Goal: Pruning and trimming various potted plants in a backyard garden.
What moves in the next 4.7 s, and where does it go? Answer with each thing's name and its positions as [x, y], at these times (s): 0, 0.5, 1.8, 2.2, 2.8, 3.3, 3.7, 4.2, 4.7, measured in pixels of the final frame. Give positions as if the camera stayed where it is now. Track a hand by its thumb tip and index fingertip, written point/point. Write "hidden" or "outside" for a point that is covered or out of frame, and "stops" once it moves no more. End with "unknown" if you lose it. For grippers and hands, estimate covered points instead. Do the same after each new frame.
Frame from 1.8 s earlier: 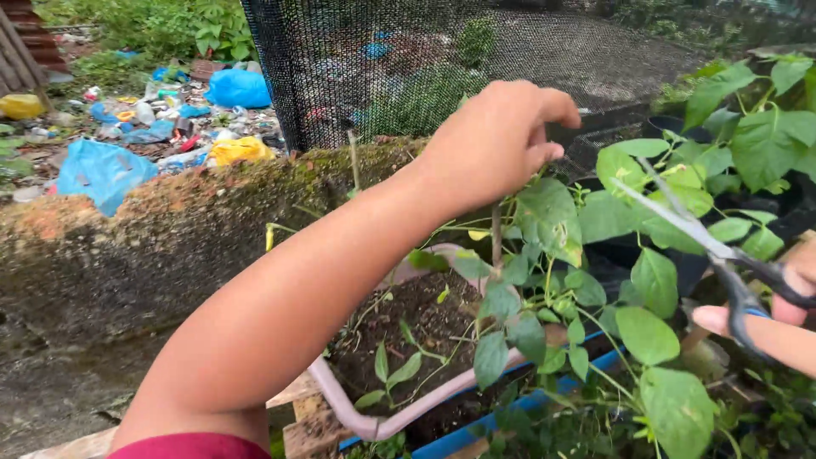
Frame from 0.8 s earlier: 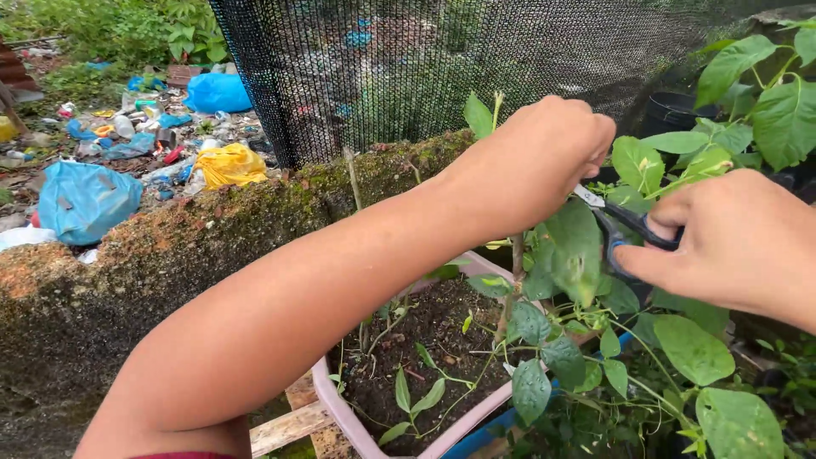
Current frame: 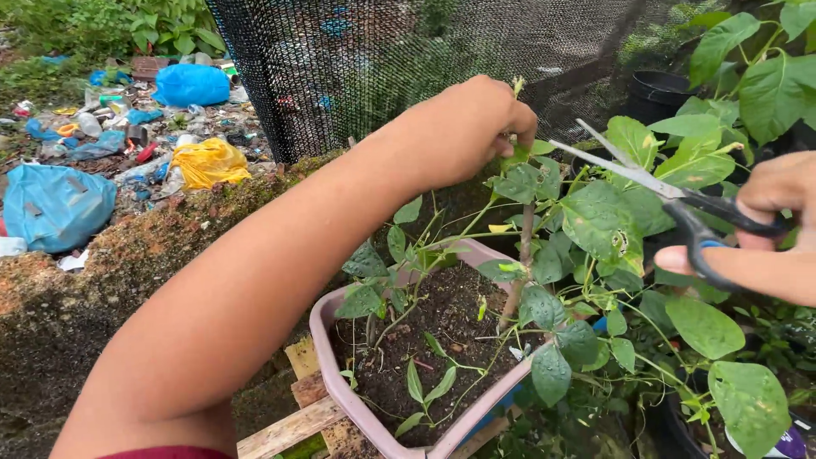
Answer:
scissors with black and blue handles: [676, 196] [679, 174] [620, 195] [621, 197] [632, 223] [640, 223] [638, 223] [631, 224] [656, 164]
sprig of green leaves: [525, 152] [530, 141] [520, 134] [523, 138] [531, 138] [541, 143] [542, 145] [550, 137] [447, 128]
left hand: [504, 151]/[523, 145] [507, 127]/[500, 133] [509, 150]/[500, 142] [508, 155]/[501, 147] [518, 152]/[510, 147] [526, 160]/[521, 153] [529, 163]/[523, 153] [534, 151]/[524, 152] [449, 64]/[431, 73]
right hand: [675, 266]/[770, 250] [689, 239]/[742, 180] [649, 249]/[717, 223] [658, 243]/[717, 225] [661, 285]/[746, 274] [673, 284]/[747, 276] [669, 285]/[743, 283] [663, 287]/[739, 282] [680, 237]/[761, 205]

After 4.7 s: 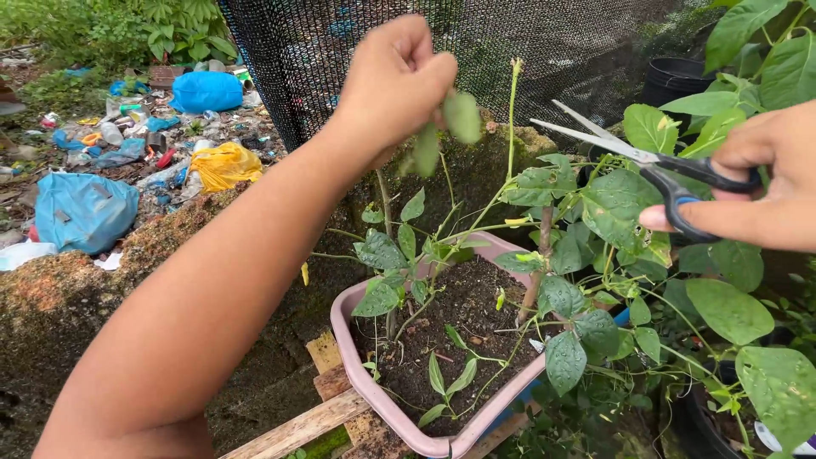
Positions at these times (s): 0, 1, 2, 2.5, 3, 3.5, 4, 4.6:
scissors with black and blue handles: [648, 161] [545, 192] [568, 181] [638, 194] [679, 202] [449, 240] stops
thin green stem tip with bud: [513, 99] [505, 118] [514, 101] [313, 155] hidden hidden hidden hidden
left hand: [448, 66]/[431, 75] [515, 129]/[489, 131] [521, 111]/[493, 111] [318, 162]/[316, 147] [136, 129]/[121, 107] [361, 224]/[355, 219] [369, 215]/[374, 212] [370, 205]/[375, 198]
right hand: [672, 231]/[749, 198] [579, 227]/[662, 197] [611, 225]/[688, 195] unknown

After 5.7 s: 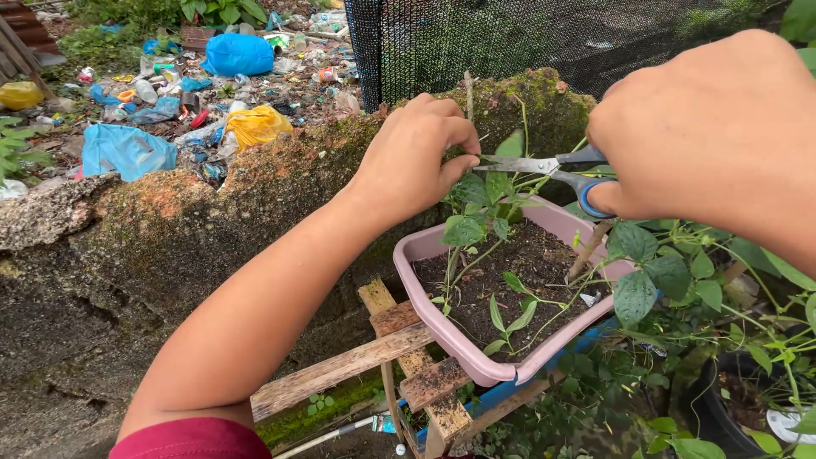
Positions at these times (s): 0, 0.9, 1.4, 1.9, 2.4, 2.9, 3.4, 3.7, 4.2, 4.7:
scissors with black and blue handles: [553, 167] [590, 211] [567, 203] [574, 192] [553, 194] [612, 193] [725, 383] [700, 445] outside [559, 214]
small pointed green leaf: [511, 147] [488, 162] [503, 154] [513, 150] [521, 157] [522, 176] hidden hidden hidden hidden
left hand: [470, 164]/[463, 155] [489, 148]/[476, 167] [502, 152]/[487, 155] [501, 151]/[490, 154] [507, 157]/[495, 161] [491, 187]/[482, 186] [473, 305]/[489, 269] [490, 305]/[495, 285] [508, 286]/[476, 311] [428, 297]/[456, 318]
right hand: [619, 199]/[667, 161] [612, 264]/[728, 247] [590, 241]/[677, 230] [594, 234]/[663, 232] [580, 230]/[646, 224] [644, 253]/[708, 237] outside/[770, 456] outside outside [546, 253]/[578, 269]

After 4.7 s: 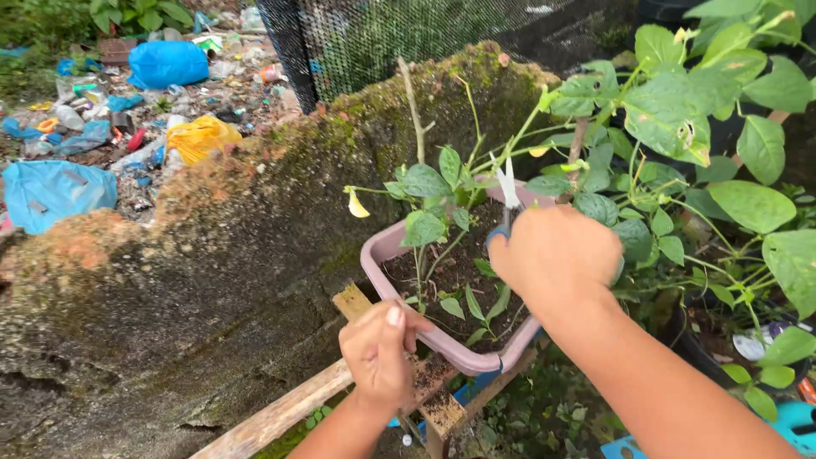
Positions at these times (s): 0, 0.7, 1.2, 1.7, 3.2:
scissors with black and blue handles: [511, 201] [495, 255] [509, 278] [522, 300] [468, 244]
left hand: [389, 309]/[423, 326] [341, 278]/[361, 289] [351, 277]/[360, 280] [356, 296]/[363, 297] [320, 322]/[331, 323]
right hand: [505, 242]/[538, 253] [507, 292]/[536, 296] unknown

